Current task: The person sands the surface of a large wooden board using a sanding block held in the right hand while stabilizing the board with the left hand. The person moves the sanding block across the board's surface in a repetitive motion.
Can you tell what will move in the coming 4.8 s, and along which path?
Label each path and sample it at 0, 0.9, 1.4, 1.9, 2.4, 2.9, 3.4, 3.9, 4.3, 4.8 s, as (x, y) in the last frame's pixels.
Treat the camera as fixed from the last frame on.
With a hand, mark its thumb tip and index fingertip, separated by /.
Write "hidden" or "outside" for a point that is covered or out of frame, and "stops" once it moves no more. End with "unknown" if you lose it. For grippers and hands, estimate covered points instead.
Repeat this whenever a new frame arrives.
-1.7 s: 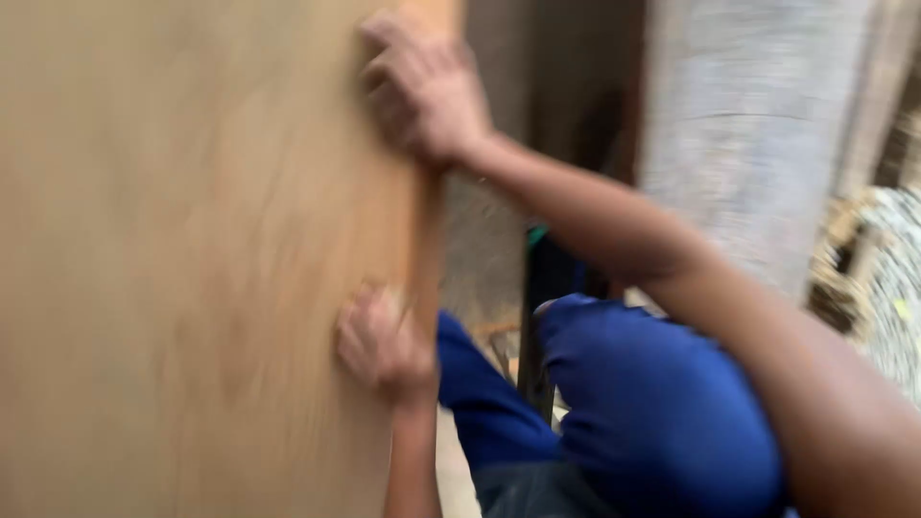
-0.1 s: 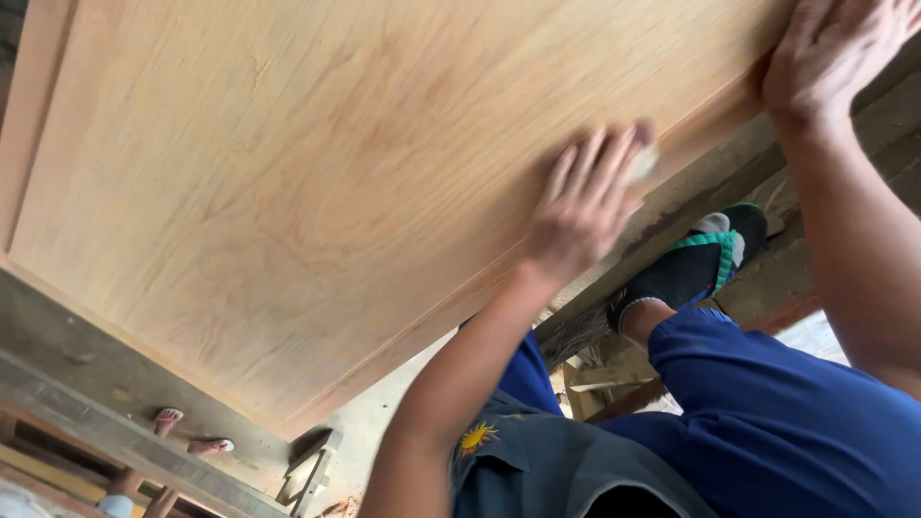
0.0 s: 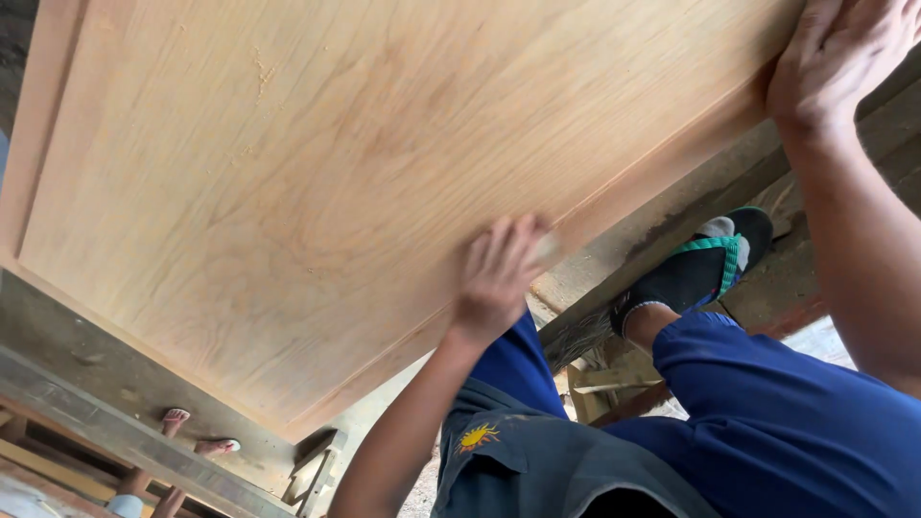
small sanding block: (530, 242) (574, 156) (590, 158) (563, 180) (499, 237) (489, 253) (489, 261) (487, 273) (484, 276) (456, 295)
left hand: (532, 267)/(542, 242) (614, 218)/(583, 144) (623, 215)/(604, 149) (589, 217)/(574, 166) (521, 270)/(512, 228) (502, 281)/(498, 248) (508, 294)/(496, 253) (505, 308)/(494, 267) (502, 306)/(496, 274) (474, 319)/(466, 297)

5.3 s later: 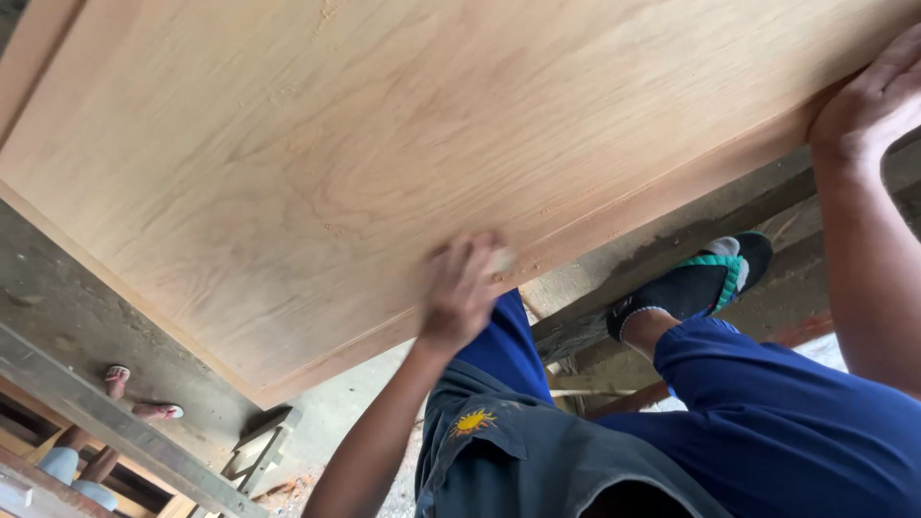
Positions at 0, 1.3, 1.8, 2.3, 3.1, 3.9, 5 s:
small sanding block: (486, 256) (532, 216) (460, 287) (493, 214) (453, 156) (491, 138) (487, 141)
left hand: (493, 283)/(494, 269) (580, 271)/(561, 212) (461, 301)/(478, 279) (497, 233)/(490, 206) outside outside outside
right hand: outside/(899, 32) outside outside (640, 211)/(624, 152) (470, 163)/(461, 125) (484, 155)/(466, 113) (494, 154)/(481, 119)

